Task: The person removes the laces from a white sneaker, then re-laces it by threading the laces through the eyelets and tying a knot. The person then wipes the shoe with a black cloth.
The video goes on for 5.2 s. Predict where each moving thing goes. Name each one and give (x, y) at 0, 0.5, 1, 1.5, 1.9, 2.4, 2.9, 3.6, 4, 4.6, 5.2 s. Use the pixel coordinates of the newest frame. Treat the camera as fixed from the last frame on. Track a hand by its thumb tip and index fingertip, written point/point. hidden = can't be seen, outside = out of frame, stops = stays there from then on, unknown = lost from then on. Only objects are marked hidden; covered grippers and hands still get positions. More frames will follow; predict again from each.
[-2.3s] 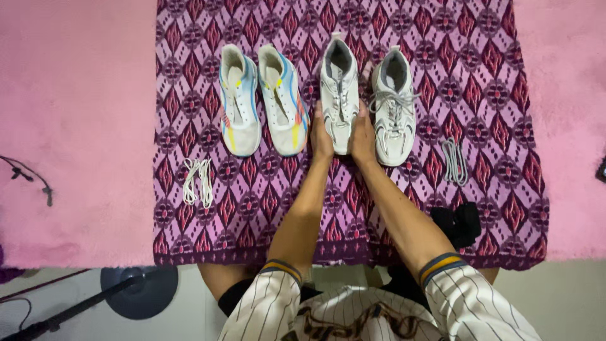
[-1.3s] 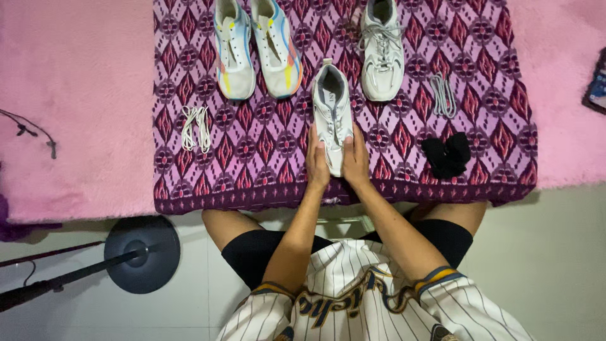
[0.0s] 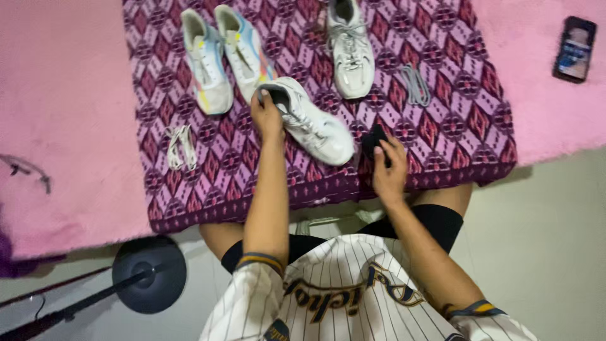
white and grey sneaker without laces: (308, 123) (311, 139) (312, 140) (321, 144) (304, 148) (315, 142) (310, 145) (317, 137) (309, 142) (314, 136) (310, 140)
black cloth: (375, 144) (364, 117) (373, 117) (269, 150) (308, 143) (257, 164) (321, 139) (257, 148) (332, 133) (253, 151) (358, 120)
left hand: (264, 89)/(265, 85) (264, 149)/(249, 145) (286, 163)/(261, 139) (280, 162)/(268, 141) (284, 164)/(265, 140) (256, 149)/(269, 143) (257, 146)/(266, 145) (258, 149)/(266, 148) (256, 145)/(268, 142) stops
right hand: (380, 150)/(385, 142) (371, 119)/(373, 111) (375, 122)/(378, 115) (284, 159)/(276, 146) (320, 152)/(312, 142) (273, 172)/(261, 159) (333, 150)/(328, 138) (269, 159)/(259, 148) (343, 145)/(337, 131) (262, 161)/(253, 150) (365, 127)/(361, 114)

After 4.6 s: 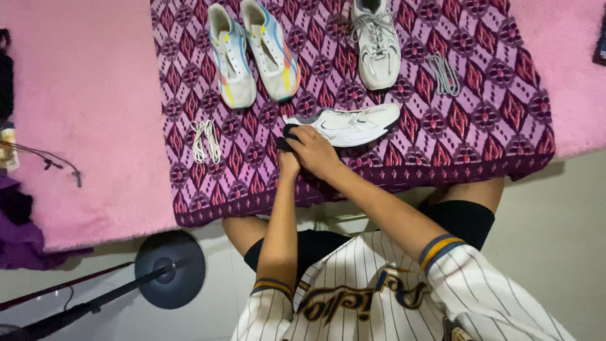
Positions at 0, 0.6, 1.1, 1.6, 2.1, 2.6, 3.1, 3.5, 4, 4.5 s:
black cloth: (287, 138) (394, 107) (286, 137) (372, 120) (278, 139) (353, 125) (389, 99) (345, 107) (331, 95) (351, 104)
left hand: (286, 136)/(295, 135) (289, 134)/(299, 133) (295, 139)/(296, 136) (288, 133)/(300, 133) (297, 139)/(295, 135) (288, 133)/(299, 133) (289, 131)/(298, 131) (297, 118)/(305, 115) (294, 123)/(304, 124) (299, 118)/(305, 119)
right hand: (295, 149)/(287, 137) (401, 114)/(397, 100) (295, 147)/(288, 137) (383, 129)/(377, 117) (292, 146)/(281, 131) (365, 137)/(357, 124) (399, 111)/(397, 97) (353, 115)/(349, 101) (337, 98)/(336, 88) (354, 118)/(354, 108)

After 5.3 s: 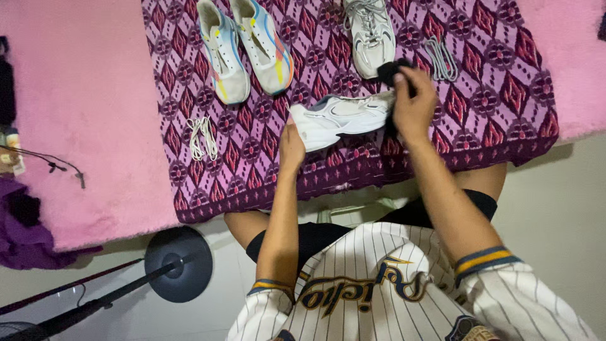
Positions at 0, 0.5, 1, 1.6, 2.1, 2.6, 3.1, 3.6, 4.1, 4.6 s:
white and grey sneaker without laces: (344, 117) (351, 112) (339, 125) (348, 123) (352, 135) (352, 138) (330, 122) (327, 88) (330, 90) (352, 106)
black cloth: (392, 76) (345, 130) (379, 112) (285, 133) (408, 106) (406, 124) (372, 183) (354, 169) (372, 166) (401, 141)
left hand: (289, 121)/(299, 117) (288, 119)/(301, 122) (288, 128)/(301, 127) (291, 133)/(302, 134) (295, 137)/(310, 139) (291, 153)/(302, 140) (272, 70)/(304, 59) (342, 133)/(304, 111) (344, 134)/(305, 114) (309, 147)/(315, 123)
right hand: (395, 80)/(394, 76) (310, 127)/(304, 116) (390, 88)/(391, 81) (291, 145)/(282, 134) (408, 100)/(411, 90) (399, 110)/(403, 104) (361, 156)/(358, 144) (351, 143)/(352, 130) (368, 132)/(368, 126) (401, 104)/(410, 86)

